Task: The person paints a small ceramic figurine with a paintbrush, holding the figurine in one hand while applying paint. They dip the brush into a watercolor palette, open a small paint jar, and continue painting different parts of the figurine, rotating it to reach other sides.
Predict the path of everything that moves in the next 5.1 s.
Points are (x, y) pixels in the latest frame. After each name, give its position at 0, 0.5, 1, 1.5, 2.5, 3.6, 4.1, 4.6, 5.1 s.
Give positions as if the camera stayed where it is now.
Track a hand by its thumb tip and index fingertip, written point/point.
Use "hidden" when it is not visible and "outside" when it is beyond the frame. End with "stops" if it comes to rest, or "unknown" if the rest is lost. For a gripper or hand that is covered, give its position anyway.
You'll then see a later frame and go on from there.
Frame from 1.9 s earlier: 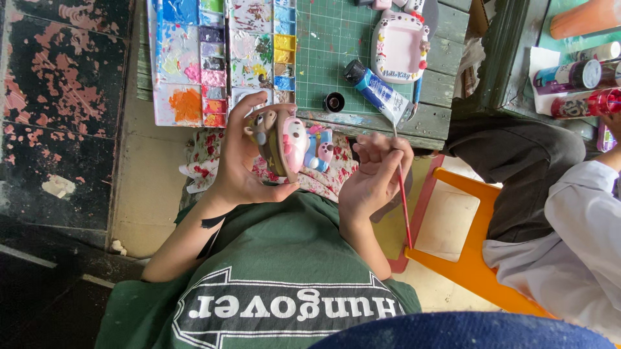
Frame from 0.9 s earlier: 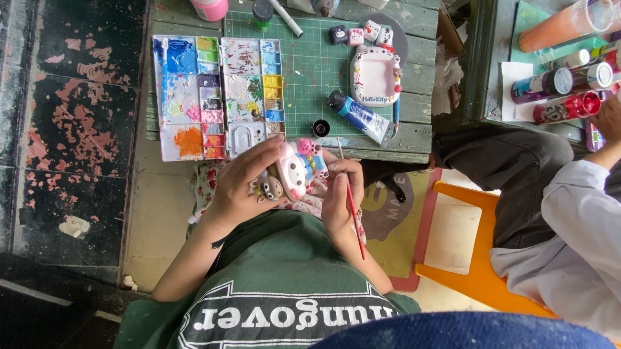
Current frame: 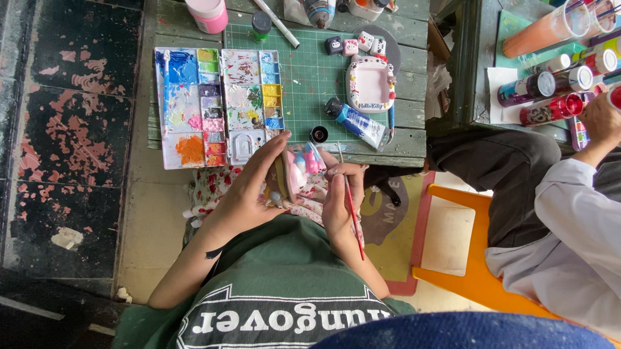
painted ceramic figurine: (295, 173) (300, 170) (300, 170) (301, 173) (258, 130) (180, 138) (154, 138) (143, 153) (133, 160)
red-handled paintbrush: (351, 202) (353, 203) (354, 205) (353, 206) (320, 177) outside outside (295, 44) (283, 119)
left hand: (298, 206)/(284, 143) (293, 198)/(292, 158) (281, 189)/(293, 166) (279, 186)/(299, 178) (249, 149)/(246, 118) (207, 156)/(147, 121) (194, 158)/(121, 122) (115, 177)/(96, 142) (126, 193)/(106, 141)
right hand: (339, 175)/(335, 171) (341, 177)/(337, 174) (340, 179)/(335, 176) (340, 182)/(336, 179) (303, 155)/(299, 153) outside outside outside (258, 115)/(264, 117)

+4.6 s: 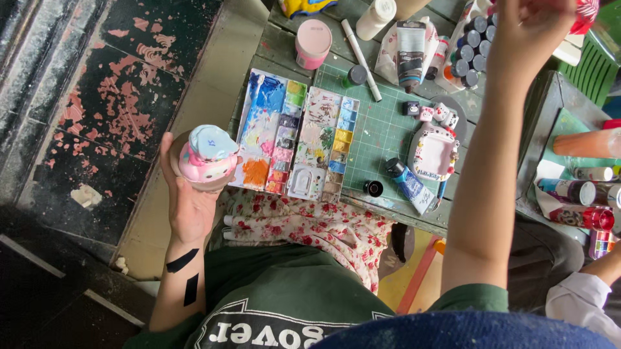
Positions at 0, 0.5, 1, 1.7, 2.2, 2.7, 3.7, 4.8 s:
painted ceramic figurine: (206, 158) (196, 163) (211, 166) (232, 170) (270, 204) (215, 184) (215, 187) (289, 233)
red-handled paintbrush: (371, 92) (337, 156) (328, 150) (329, 141) (396, 201) (330, 158) (323, 135) (413, 229)
left hand: (179, 178)/(165, 134) (185, 197)/(173, 136) (220, 201)/(185, 138) (246, 201)/(209, 144) (285, 229)/(257, 170) (235, 210)/(187, 155) (235, 212)/(190, 161) (293, 266)/(285, 198)
right hand: outside/(507, 9) (315, 146)/(319, 148) (308, 145)/(315, 147) (303, 138)/(311, 141) (374, 190)/(375, 188) (300, 153)/(305, 152) (297, 135)/(302, 139) (392, 232)/(378, 228)

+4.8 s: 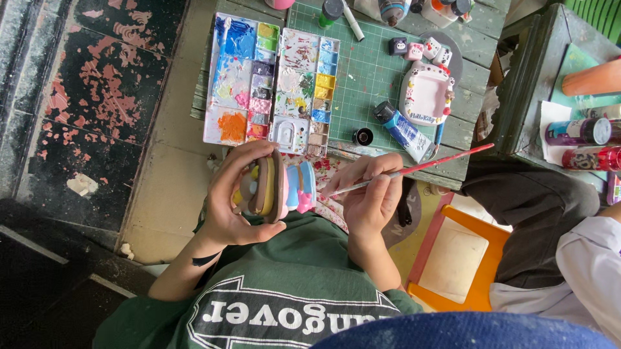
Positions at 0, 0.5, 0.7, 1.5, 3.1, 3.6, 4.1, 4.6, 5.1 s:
painted ceramic figurine: (275, 187) (276, 188) (275, 188) (200, 142) (198, 107) (204, 101) (218, 111) (234, 118) (212, 111)
red-handled paintbrush: (408, 171) (415, 197) (415, 191) (425, 144) hidden hidden hidden (378, 163) (402, 116)
left hand: (282, 222)/(266, 149) (288, 222)/(269, 151) (288, 223)/(267, 151) (217, 178)/(171, 118) (215, 132)/(178, 88) (221, 129)/(183, 83) (235, 141)/(197, 93) (249, 149)/(212, 97) (232, 138)/(187, 91)
right hand: (384, 176)/(371, 175) (372, 200)/(367, 189) (375, 196)/(368, 187) (390, 134)/(390, 137) unknown

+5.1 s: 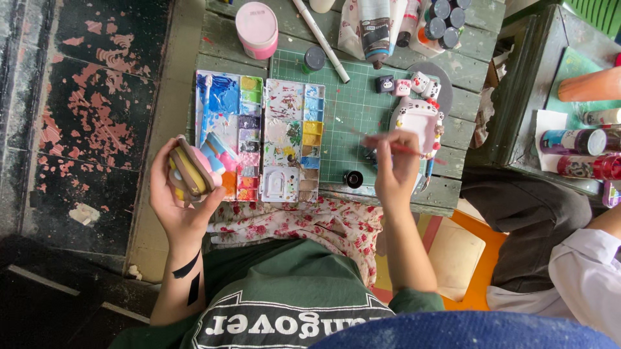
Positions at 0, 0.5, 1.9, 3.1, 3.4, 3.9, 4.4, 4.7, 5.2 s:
painted ceramic figurine: (201, 167) (174, 166) (372, 134) stops
red-handled paintbrush: (393, 145) (473, 58) outside (373, 190) (422, 188) (472, 97) (465, 99) (488, 98) (504, 97)
dark grey paint tube with blue band: (375, 30) (375, 30) (359, 28) (348, 48) (347, 52) (364, 87) (370, 102) (388, 100) (404, 91)
black paint tube cap: (353, 178) (353, 178) (353, 178) (353, 178) (392, 176) (434, 98) (428, 109) (454, 105) hidden
left hand: (223, 186)/(174, 142) (196, 187)/(149, 144) (361, 88)/(363, 42) (344, 39)/(347, 39) (342, 56)/(348, 38) (356, 96)/(366, 72) (369, 111)/(375, 91) (387, 109)/(397, 87) (416, 107)/(435, 98)
right hand: (382, 138)/(383, 136) (475, 51)/(473, 59) outside (331, 190)/(356, 196) (369, 177)/(399, 188) (400, 113)/(442, 116) (411, 116)/(438, 116) (432, 108)/(452, 113) (457, 96)/(453, 100)

